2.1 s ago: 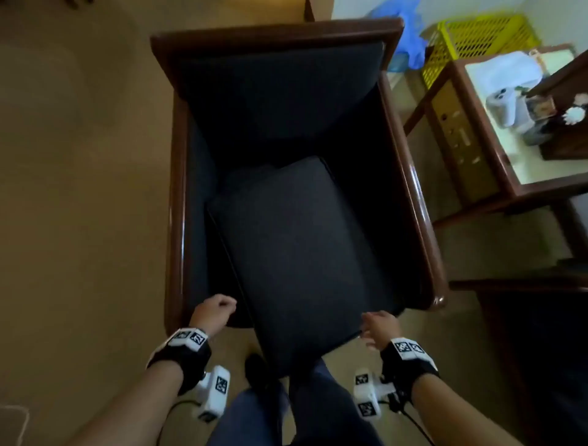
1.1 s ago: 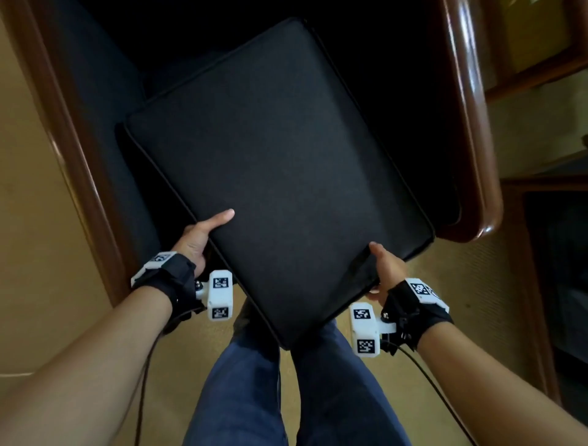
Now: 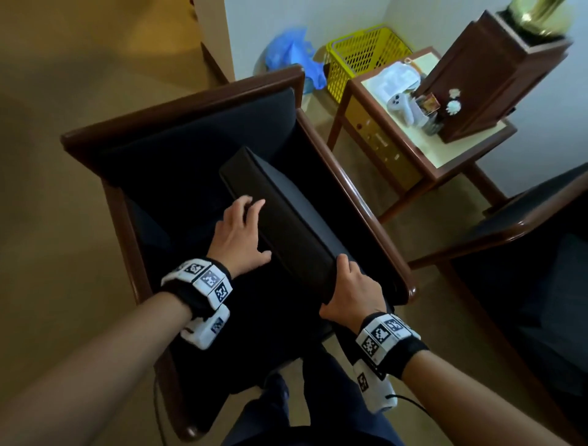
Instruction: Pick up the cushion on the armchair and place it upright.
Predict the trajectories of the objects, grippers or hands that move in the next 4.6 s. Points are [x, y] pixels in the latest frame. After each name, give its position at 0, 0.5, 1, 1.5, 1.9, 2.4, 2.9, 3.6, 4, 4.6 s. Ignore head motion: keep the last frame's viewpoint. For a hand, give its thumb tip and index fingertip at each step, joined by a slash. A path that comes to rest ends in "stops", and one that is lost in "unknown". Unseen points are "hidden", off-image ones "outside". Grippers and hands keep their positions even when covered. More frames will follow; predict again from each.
dark grey cushion: [280, 230] [310, 254] [270, 320] [272, 306] [278, 321] [279, 293] [235, 179] [234, 176] [219, 148] [210, 168]
left hand: [272, 252]/[261, 199] [269, 258]/[295, 225] [229, 351]/[228, 299] [237, 330]/[215, 267] [170, 275]/[164, 275] [158, 277]/[146, 290] [98, 190]/[89, 201] [135, 196]/[128, 227] [151, 173]/[111, 177] unknown
right hand: [320, 308]/[338, 259] [366, 320]/[367, 265] [352, 323]/[316, 271] [371, 260]/[382, 244] [400, 259]/[420, 275] [385, 231]/[393, 234] [335, 125]/[336, 128] [307, 137]/[328, 147] [293, 117]/[296, 106] unknown

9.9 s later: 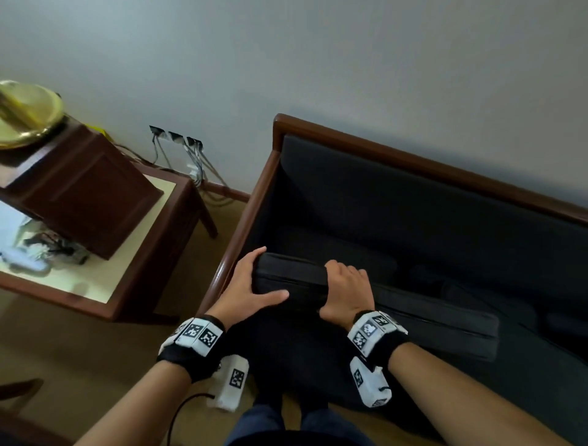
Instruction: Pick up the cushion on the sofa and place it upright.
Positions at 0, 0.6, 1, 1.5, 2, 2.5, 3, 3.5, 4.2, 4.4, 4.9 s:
dark grey cushion: [372, 313] [330, 271] [331, 260] [370, 273] [373, 276] [341, 264] [382, 297] [358, 316] [326, 239] [331, 241] [339, 207]
left hand: [286, 295]/[267, 248] [325, 283]/[329, 200] [387, 293]/[398, 220] [405, 299]/[405, 225] [367, 289]/[381, 216] [493, 315]/[504, 239] [327, 246]/[316, 234] [308, 266]/[304, 281] [284, 185]/[280, 191] [289, 184]/[273, 188] [310, 172]/[301, 160]
right hand: [321, 307]/[326, 271] [419, 311]/[443, 250] [441, 316]/[473, 264] [447, 308]/[463, 248] [484, 318]/[498, 273] [491, 311]/[501, 254] [572, 307]/[551, 315] [541, 335]/[526, 344] [465, 250]/[464, 261] [439, 251]/[449, 256] [431, 210]/[448, 210]

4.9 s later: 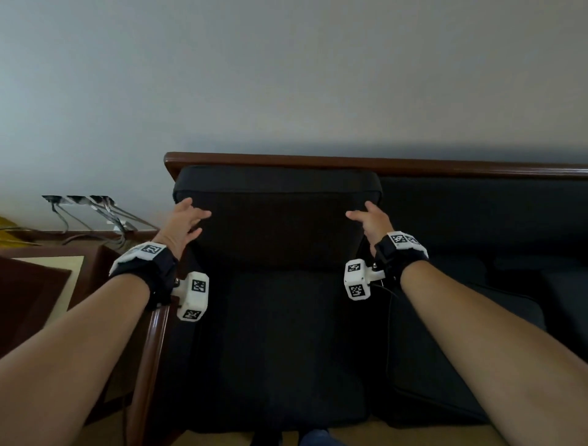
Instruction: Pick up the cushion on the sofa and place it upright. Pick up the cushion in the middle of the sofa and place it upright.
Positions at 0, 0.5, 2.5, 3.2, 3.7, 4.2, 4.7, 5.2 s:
dark grey cushion: [277, 219] [259, 219] stops
dark grey cushion: [459, 354] [459, 354] [459, 354] [449, 349] [460, 350] [514, 332] [509, 307] [532, 315]

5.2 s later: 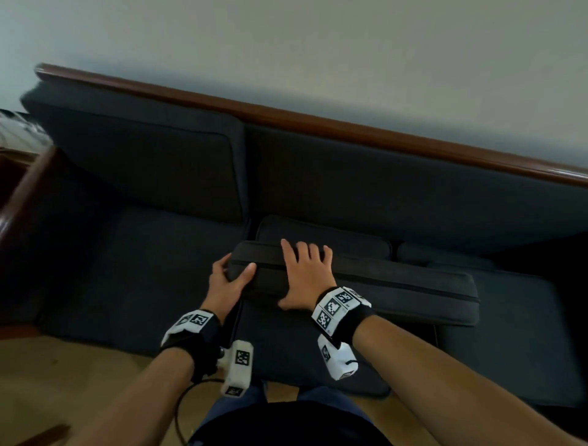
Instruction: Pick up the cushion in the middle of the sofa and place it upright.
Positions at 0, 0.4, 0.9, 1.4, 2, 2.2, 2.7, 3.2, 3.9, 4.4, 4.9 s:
dark grey cushion: [354, 285] [348, 302] [251, 268] [281, 280] [355, 281] [367, 274] [421, 302] [448, 304] [289, 280] [293, 298] [288, 316]
left hand: [257, 265]/[233, 256] [243, 286]/[234, 261] [218, 288]/[228, 201] [325, 310]/[327, 231] [287, 277]/[288, 195] [307, 270]/[315, 190] [365, 315]/[377, 236] [398, 308]/[412, 252] [325, 305]/[332, 254] [191, 264]/[183, 260] [192, 271]/[176, 278]
right hand: [278, 304]/[286, 240] [281, 303]/[287, 259] [289, 298]/[311, 235] [342, 309]/[374, 228] [430, 317]/[445, 258] [436, 306]/[445, 244] [425, 315]/[456, 242] [516, 352]/[556, 277] [391, 296]/[418, 283] [402, 285]/[415, 305] [394, 306]/[400, 332]

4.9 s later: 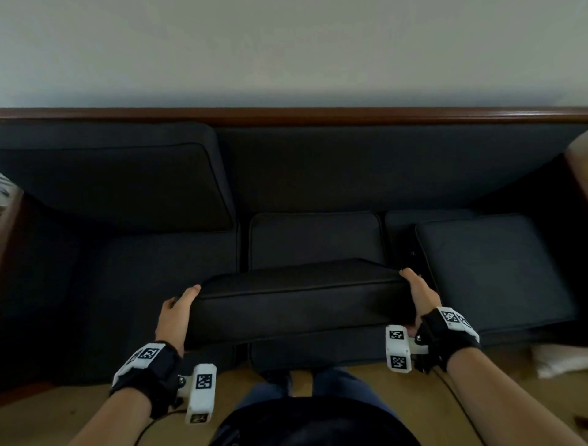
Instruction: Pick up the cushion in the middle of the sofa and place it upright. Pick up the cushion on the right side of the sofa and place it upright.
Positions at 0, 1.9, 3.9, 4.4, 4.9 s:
dark grey cushion: [301, 302] [305, 187] [305, 187] hidden hidden
dark grey cushion: [496, 271] [496, 271] [496, 271] [496, 271] [482, 274]

